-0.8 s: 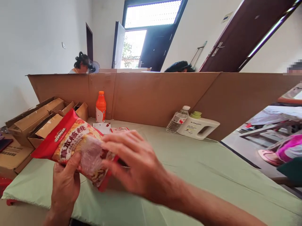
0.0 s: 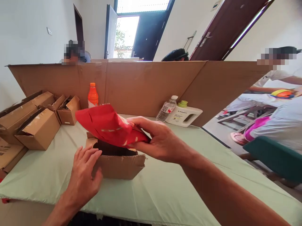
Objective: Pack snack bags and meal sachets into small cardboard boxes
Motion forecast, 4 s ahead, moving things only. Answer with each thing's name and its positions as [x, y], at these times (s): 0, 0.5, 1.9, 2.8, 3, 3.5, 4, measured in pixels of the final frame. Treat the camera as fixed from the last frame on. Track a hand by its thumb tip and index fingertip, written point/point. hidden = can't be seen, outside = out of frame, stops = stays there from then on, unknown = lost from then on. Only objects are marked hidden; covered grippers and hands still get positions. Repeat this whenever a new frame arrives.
red walnut snack bag: [111, 127] [120, 148] [103, 144] [105, 157] [102, 160] [104, 161] [106, 161]
small open cardboard box: [116, 159] [117, 164] [111, 164] [116, 162] [115, 162] [114, 162] [112, 162]
left hand: [96, 165]/[103, 151] [92, 162]/[100, 161] [87, 171]/[96, 168] [89, 171]/[98, 167] [88, 172]/[98, 167] [88, 172]/[99, 166] [87, 174]/[98, 169]
right hand: [127, 142]/[118, 130] [142, 149]/[140, 150] [115, 144]/[111, 146] [119, 157]/[118, 161] [115, 159]/[112, 164] [113, 159]/[109, 164] [112, 154]/[106, 154]

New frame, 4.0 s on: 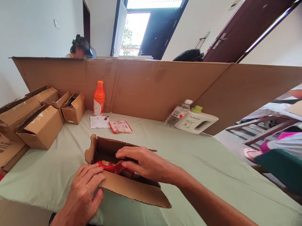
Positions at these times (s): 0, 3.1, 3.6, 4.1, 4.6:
red walnut snack bag: [113, 168] [120, 164] stops
white Su-per Meal sachet: [100, 122] [98, 116] [109, 106] [79, 187] [73, 209]
small open cardboard box: [124, 172] hidden [125, 164] [130, 182] [130, 182]
right hand: [123, 162]/[115, 161] [108, 117]/[106, 118] [125, 102]/[122, 105] [113, 215]/[102, 207] [118, 208]/[105, 219]

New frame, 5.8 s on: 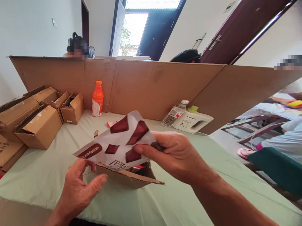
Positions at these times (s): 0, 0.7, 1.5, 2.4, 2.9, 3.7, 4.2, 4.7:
white Su-per Meal sachet: [120, 144] [87, 177] [82, 173] [98, 167] [95, 176] [99, 192] [106, 201] [115, 202]
left hand: [103, 173]/[99, 166] [86, 185]/[91, 169] [74, 180]/[77, 160] [80, 183]/[86, 162] [78, 191]/[85, 173] [86, 191]/[91, 188] [101, 191]/[99, 197] [112, 201]/[115, 193]
right hand: [132, 144]/[135, 155] [97, 164]/[104, 167] [95, 190]/[87, 175] [109, 174]/[105, 165] [107, 186]/[106, 178] [115, 205]/[111, 206] [115, 216]/[108, 217] [123, 218]/[114, 216]

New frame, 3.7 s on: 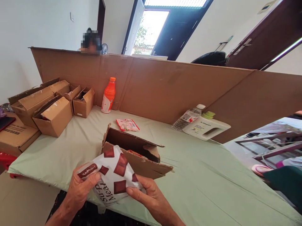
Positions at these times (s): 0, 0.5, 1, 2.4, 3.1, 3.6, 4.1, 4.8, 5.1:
white Su-per Meal sachet: [111, 176] [115, 185] [126, 186] [121, 176] [118, 168] [131, 164] [131, 162] [124, 162] [125, 163]
left hand: [100, 172]/[103, 172] [113, 174]/[109, 181] [124, 184]/[125, 178] [114, 191]/[118, 186] [113, 179]/[114, 171] [117, 182]/[120, 174] [117, 182]/[120, 177] [120, 184]/[121, 177] [120, 183]/[122, 177]
right hand: [126, 188]/[120, 190] [124, 198]/[116, 200] [133, 200]/[123, 199] [117, 188]/[112, 183] [124, 187]/[116, 185] [132, 186]/[121, 177] [127, 183]/[121, 174] [124, 180]/[116, 173] [124, 178]/[117, 174]

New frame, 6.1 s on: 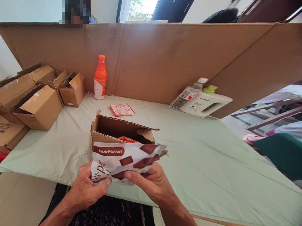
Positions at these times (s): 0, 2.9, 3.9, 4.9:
white Su-per Meal sachet: [125, 161] [191, 115] [115, 131] [113, 133]
left hand: [109, 177]/[118, 174] [109, 149]/[116, 145] [106, 153]/[111, 156] [104, 154]/[112, 157]
right hand: [123, 172]/[115, 169] [170, 132]/[163, 134] [129, 132]/[123, 137] [124, 140]/[114, 134]

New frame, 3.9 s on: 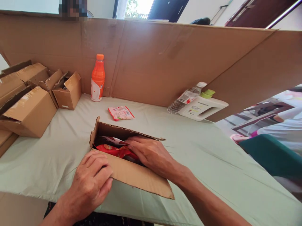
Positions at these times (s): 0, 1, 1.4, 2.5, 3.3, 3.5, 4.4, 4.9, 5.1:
white Su-per Meal sachet: [116, 141] [113, 143] [113, 144] [142, 132] [162, 192] [265, 131] [112, 140] [119, 140] [119, 140]
small open cardboard box: [127, 157] [129, 159] [130, 160] [133, 164] [105, 136] [105, 136] [130, 157] [129, 148] [128, 146]
left hand: [107, 172]/[114, 177] [105, 173]/[115, 178] [104, 175]/[115, 180] [109, 175]/[111, 157] [105, 154]/[120, 147] [110, 159]/[118, 141] [101, 164]/[115, 167] [99, 161]/[109, 159] [102, 165]/[109, 162]
right hand: [131, 143]/[125, 148] [127, 152]/[115, 145] [131, 160]/[117, 154] [178, 135]/[168, 137] [193, 183]/[160, 167] [221, 140]/[223, 163] [120, 144]/[115, 145] [141, 102]/[135, 104] [128, 114]/[121, 110]

